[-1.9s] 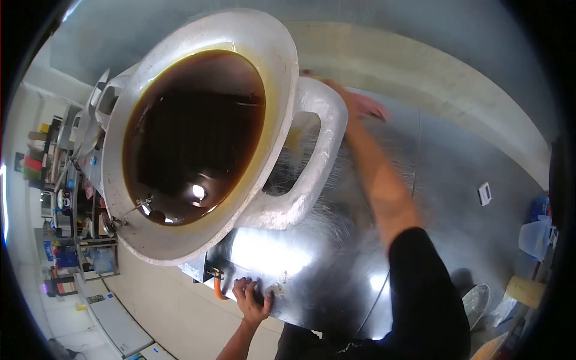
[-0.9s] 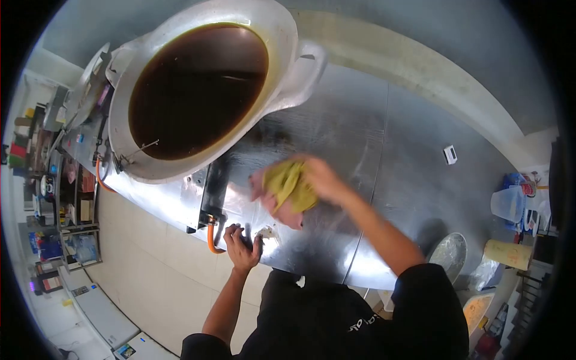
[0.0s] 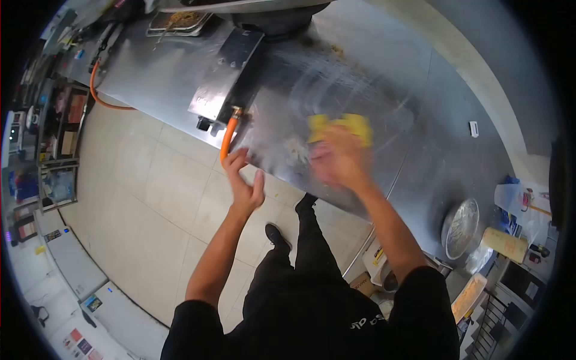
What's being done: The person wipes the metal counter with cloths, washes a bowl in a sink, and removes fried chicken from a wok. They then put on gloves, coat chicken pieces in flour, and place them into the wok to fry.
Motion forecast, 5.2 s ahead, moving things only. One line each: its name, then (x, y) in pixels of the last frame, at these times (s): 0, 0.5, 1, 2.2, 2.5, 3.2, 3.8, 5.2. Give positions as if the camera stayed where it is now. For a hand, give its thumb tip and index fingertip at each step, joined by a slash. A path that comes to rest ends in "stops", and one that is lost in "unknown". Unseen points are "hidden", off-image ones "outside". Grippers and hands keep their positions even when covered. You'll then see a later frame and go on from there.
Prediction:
pink and yellow cloths: (338, 142) (313, 174) (416, 204) (278, 157) (402, 206) (397, 205) (397, 205) (462, 181)
left hand: (256, 169)/(243, 155) (220, 222)/(212, 217) (223, 298)/(215, 294) (192, 101)/(178, 89) (223, 117)/(192, 85) (248, 90)/(220, 65) (277, 106)/(254, 67) (463, 208)/(475, 197)
right hand: (332, 144)/(327, 137) (298, 194)/(296, 184) (437, 199)/(437, 186) (282, 169)/(282, 149) (406, 194)/(419, 188) (258, 57)/(256, 68) (288, 66)/(283, 76) (452, 261)/(450, 256)

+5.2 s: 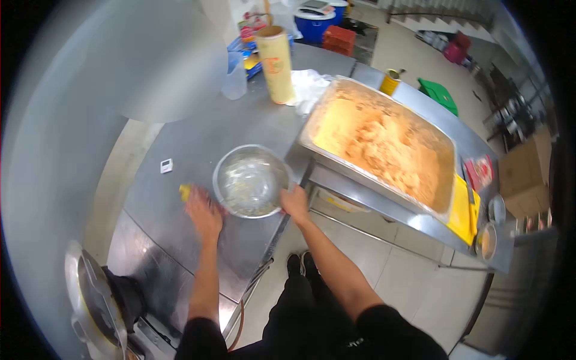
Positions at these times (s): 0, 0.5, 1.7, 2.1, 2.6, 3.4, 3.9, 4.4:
pink and yellow cloths: (196, 198) (283, 178) (382, 255) (503, 262) (492, 242) hidden hidden (501, 120)
flour-smeared steel bowl: (251, 181) (373, 268) (457, 342) (503, 311) (518, 290) (525, 227) (525, 167) (527, 148)
left hand: (213, 203)/(199, 189) (282, 187)/(282, 173) (397, 263)/(393, 256) (508, 266)/(510, 256) (501, 247)/(501, 240) (511, 214)/(510, 212) (517, 186)/(516, 189) (504, 115)/(505, 118)
right hand: (284, 189)/(285, 185) (390, 291)/(389, 285) (445, 357)/(445, 357) (494, 323)/(493, 322) (514, 302)/(513, 301) (526, 237)/(525, 237) (530, 174)/(529, 174) (530, 154)/(529, 155)

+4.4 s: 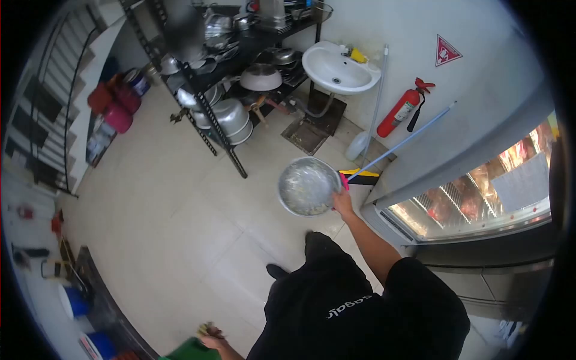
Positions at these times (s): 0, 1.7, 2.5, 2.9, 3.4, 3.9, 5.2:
pink and yellow cloths: (211, 332) hidden (154, 44) (182, 32) (188, 28) (185, 30) (183, 36)
flour-smeared steel bowl: (309, 186) hidden (209, 49) stops
chrome faucet lever: hidden hidden (239, 24) (233, 22) (226, 17) stops

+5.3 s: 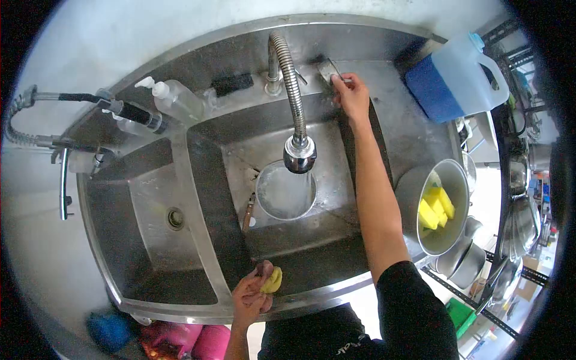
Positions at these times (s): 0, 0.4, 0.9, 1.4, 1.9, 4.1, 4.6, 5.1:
pink and yellow cloths: (265, 281) (261, 279) (263, 279) (281, 282) (418, 315) (532, 252) hidden hidden
small metal drain strainer cup: (329, 72) (365, 79) (365, 79) (365, 79) hidden hidden hidden hidden
left hand: (263, 294)/(259, 278) (259, 290)/(253, 275) (258, 290)/(255, 275) (274, 293)/(273, 277) (410, 326)/(419, 311) (531, 217)/(531, 216) unknown
right hand: (337, 75)/(343, 79) (304, 134)/(303, 126) (293, 168)/(284, 166) (311, 47)/(302, 55) (414, 328)/(423, 319) (534, 244)/(534, 245) unknown

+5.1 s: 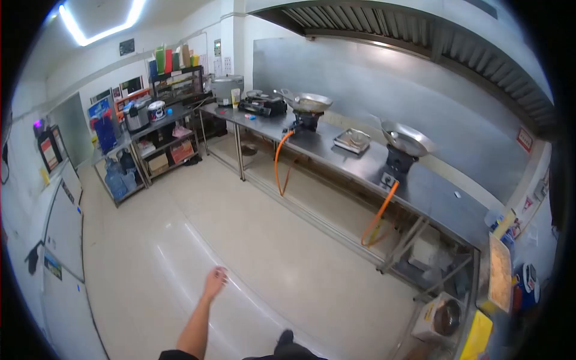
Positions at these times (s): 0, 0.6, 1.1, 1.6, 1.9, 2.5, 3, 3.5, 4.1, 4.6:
large long-handled steel skimmer: (290, 98) (290, 98) (291, 90) (294, 90) (296, 90) (314, 80) (342, 105) (349, 110) (346, 121) (345, 125)
small fine-mesh strainer: (355, 139) (355, 139) (355, 139) (355, 139) (355, 139) (355, 139) (355, 139) (355, 139) (345, 120) (349, 133)
fried chicken pieces: hidden hidden hidden (299, 86) (300, 86) (318, 77) (346, 102) (352, 108) (353, 120) (351, 122)
black burner knob: hidden (279, 112) (280, 116) (280, 119) (281, 121) (284, 131) stops

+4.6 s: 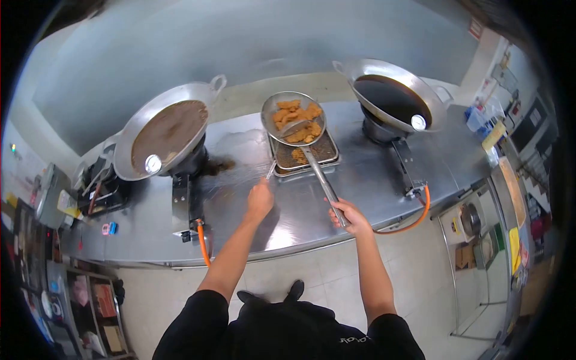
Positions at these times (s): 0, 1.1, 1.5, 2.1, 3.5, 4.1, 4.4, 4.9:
large long-handled steel skimmer: (302, 144) (263, 148) (263, 148) (263, 148) (263, 148) (232, 152) (225, 148) (218, 152)
small fine-mesh strainer: (291, 135) (195, 106) (173, 150) (167, 127) (180, 86) (239, 76) (290, 124) (296, 157)
fried chicken pieces: (298, 121) hidden hidden (264, 131) (264, 131) (249, 135) (240, 136) (241, 136)
left hand: (267, 183)/(265, 184) (171, 250)/(180, 254) (188, 239)/(194, 239) (192, 242)/(199, 248) (253, 181)/(250, 186) (237, 166)/(244, 170) (214, 147)/(230, 153) (208, 165)/(223, 168)
right hand: (331, 203)/(327, 201) (180, 114)/(184, 113) (152, 151)/(159, 149) (175, 127)/(183, 129) (195, 95)/(202, 101) (274, 100)/(282, 109) (328, 156)/(334, 160) (338, 202)/(330, 184)

